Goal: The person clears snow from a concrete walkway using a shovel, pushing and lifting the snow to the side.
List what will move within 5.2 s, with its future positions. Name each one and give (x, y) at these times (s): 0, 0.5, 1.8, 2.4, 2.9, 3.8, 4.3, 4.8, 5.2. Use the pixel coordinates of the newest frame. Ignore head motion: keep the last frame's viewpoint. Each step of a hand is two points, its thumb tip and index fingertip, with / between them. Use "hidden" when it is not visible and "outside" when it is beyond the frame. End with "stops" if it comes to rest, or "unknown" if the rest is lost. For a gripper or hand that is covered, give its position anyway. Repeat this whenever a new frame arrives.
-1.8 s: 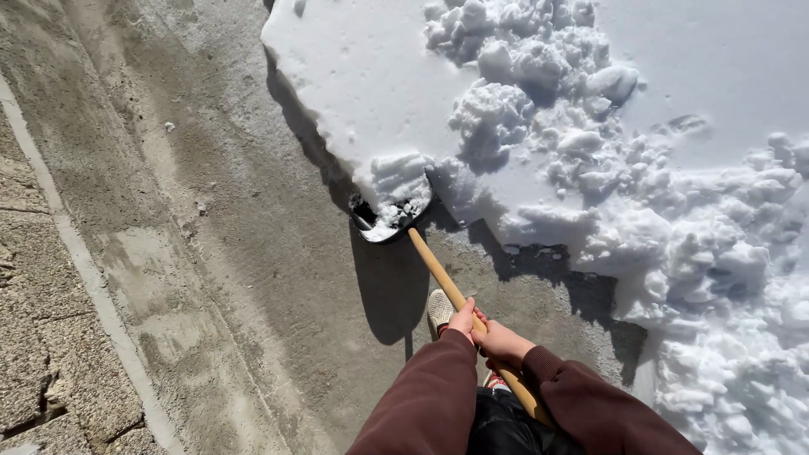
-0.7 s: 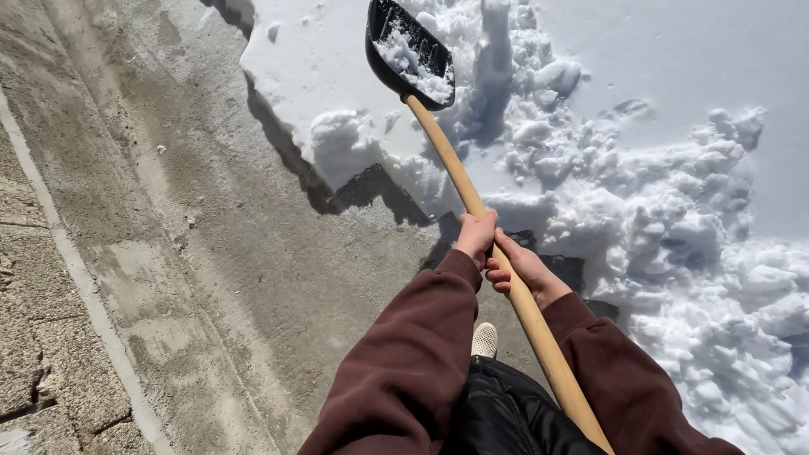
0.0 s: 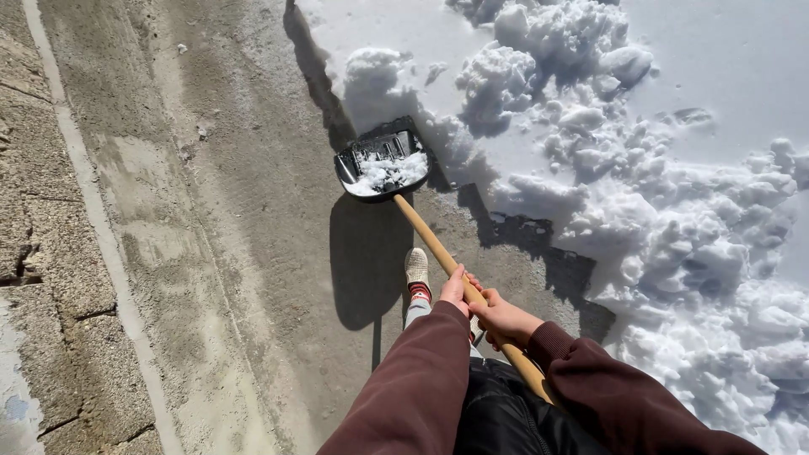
black snow shovel with wooden handle: (417, 224) (420, 229) (397, 247) (360, 264) (337, 258) (333, 235) (348, 196) (344, 167) (336, 155)
left hand: (463, 263)/(466, 273) (456, 275)/(477, 284) (440, 301)/(446, 302) (394, 336)/(399, 331) (378, 345)/(383, 336) (351, 321)/(363, 317) (373, 252)/(382, 249) (382, 222)/(391, 228) (375, 204)/(376, 217)
right hand: (468, 303)/(478, 299) (464, 305)/(473, 292) (443, 341)/(448, 317) (393, 352)/(406, 330) (380, 364)/(385, 338) (378, 318)/(392, 295) (388, 275)/(404, 266) (367, 243)/(379, 252) (343, 221)/(354, 227)

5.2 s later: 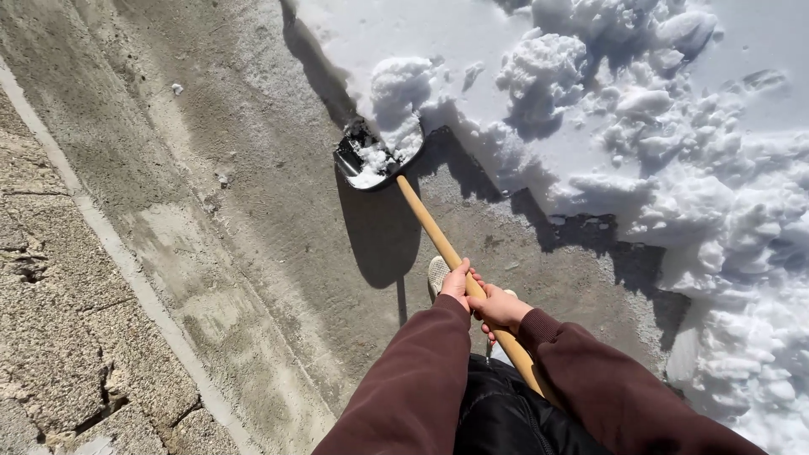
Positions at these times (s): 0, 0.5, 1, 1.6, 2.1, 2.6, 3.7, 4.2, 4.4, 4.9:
black snow shovel with wooden handle: (422, 215) (435, 182) (574, 70) (480, 220) (475, 265) (459, 250) (389, 168) (396, 164) (404, 139) outside
left hand: (469, 257)/(472, 269) (482, 236)/(479, 248) (593, 185)/(558, 181) (523, 264)/(527, 277) (519, 298)/(530, 310) (501, 297)/(520, 303) (431, 221)/(439, 226) (426, 220)/(440, 222) (434, 198)/(450, 202) (591, 109)/(571, 115)
right hand: (465, 301)/(471, 300) (480, 285)/(484, 285) (622, 229)/(605, 247) (536, 311)/(539, 321) (541, 354)/(549, 370) (516, 326)/(523, 322) (430, 234)/(442, 237) (444, 264)/(450, 259) (455, 246)/(460, 241) (601, 176)/(611, 182)

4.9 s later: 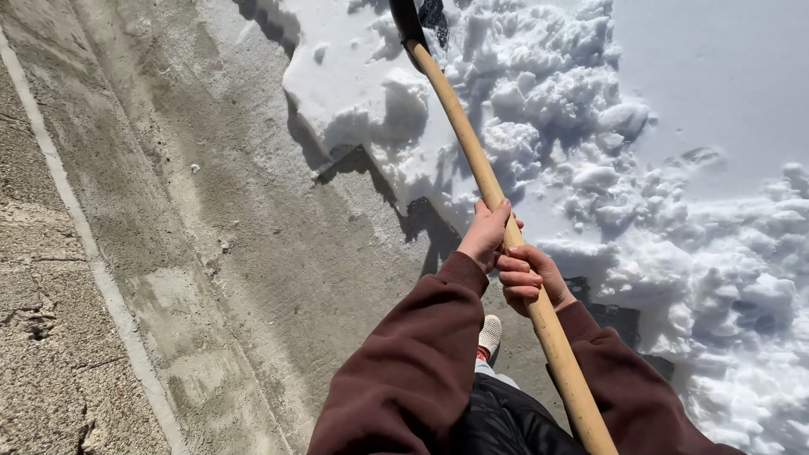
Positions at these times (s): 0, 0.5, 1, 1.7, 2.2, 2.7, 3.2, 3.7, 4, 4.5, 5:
black snow shovel with wooden handle: (450, 104) (408, 204) (398, 263) (362, 254) (348, 278) (310, 423) (328, 427) (341, 431) (328, 432) (318, 341) (313, 313)
left hand: (507, 201)/(498, 203) (462, 254)/(467, 264) (454, 302)/(460, 308) (405, 292)/(413, 292) (405, 306)/(411, 306) (385, 348)/(399, 347) (394, 348)/(407, 356) (401, 345)/(410, 347) (391, 355)/(401, 359) (379, 321)/(390, 328) (374, 320)/(397, 327)
right hand: (511, 254)/(517, 259) (477, 317)/(474, 303) (457, 339)/(464, 335) (413, 342)/(418, 313) (388, 377)/(393, 340) outside outside outside outside outside outside

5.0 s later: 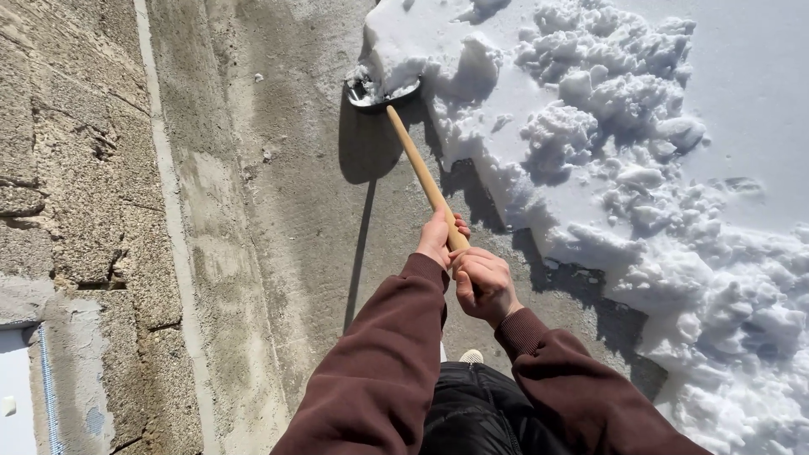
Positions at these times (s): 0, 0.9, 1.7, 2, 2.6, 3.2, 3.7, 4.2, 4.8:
black snow shovel with wooden handle: (411, 150) (406, 127) (410, 78) (406, 57) (393, 51) outside outside (418, 27) (407, 89)
left hand: (439, 204)/(458, 216) (457, 198)/(460, 218) (401, 114)/(409, 109) (403, 106)/(410, 102) (418, 101)/(421, 109) (451, 66)/(446, 80) (507, 18)/(494, 31) (452, 93)/(449, 102) (438, 139)/(450, 149)
right hand: (459, 270)/(461, 286) (451, 217)/(473, 213) (444, 133)/(456, 145) (431, 105)/(443, 121) (400, 86)/(407, 101) (426, 36)/(432, 52) (492, 9)/(489, 20) (436, 89)/(442, 102) (434, 132)/(439, 142)

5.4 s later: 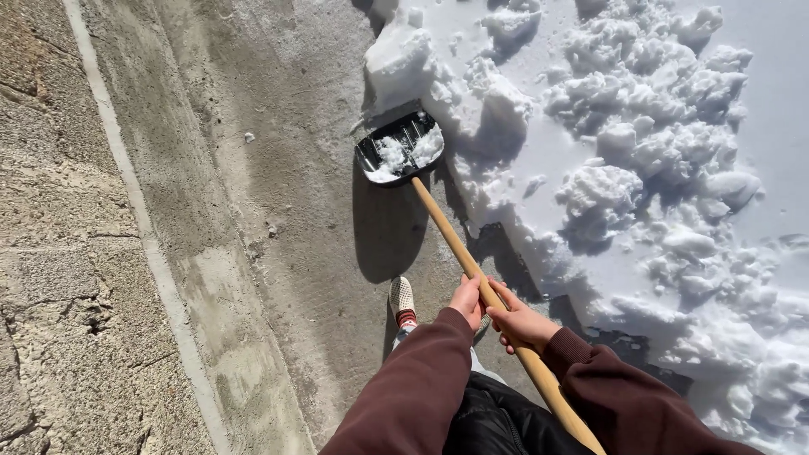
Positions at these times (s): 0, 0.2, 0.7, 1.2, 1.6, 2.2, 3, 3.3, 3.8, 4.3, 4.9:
black snow shovel with wooden handle: (437, 216) (424, 203) (408, 189) (381, 145) (379, 146) (383, 127) (395, 99) (388, 82) (386, 20) outside (383, 63)
left hand: (478, 271)/(468, 270) (460, 266)/(452, 264) (442, 255)/(435, 252) (382, 228)/(404, 221) (366, 243)/(381, 238) (396, 185)/(409, 179) (422, 155)/(430, 166) (406, 141)/(425, 145) (401, 85)/(412, 101) outside (408, 121)/(415, 133)
right hand: (489, 312)/(490, 283) (463, 287)/(466, 261) (439, 274)/(445, 248) (400, 205)/(408, 185) (411, 222)/(424, 209) (419, 218)/(431, 217) (423, 164)/(430, 176) (401, 146)/(411, 160) (397, 78)/(404, 96) outside (399, 125)/(406, 139)

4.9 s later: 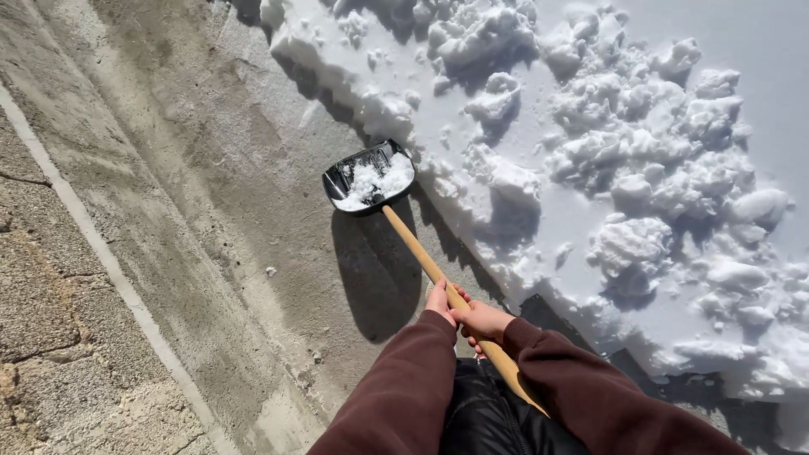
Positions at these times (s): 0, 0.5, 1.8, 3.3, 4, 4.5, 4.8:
black snow shovel with wooden handle: (408, 239) (432, 267) (349, 175) (333, 121) (305, 80) outside outside
left hand: (443, 278)/(454, 288) (469, 312)/(502, 315) (374, 244)/(390, 232) (372, 156)/(380, 166) (351, 131)/(359, 138) outside (315, 48)/(315, 62)
right hand: (449, 315)/(457, 320) (482, 336)/(488, 333) (388, 227)/(394, 205) (367, 167)/(377, 175) (328, 135)/(346, 146) outside (300, 69)/(306, 72)

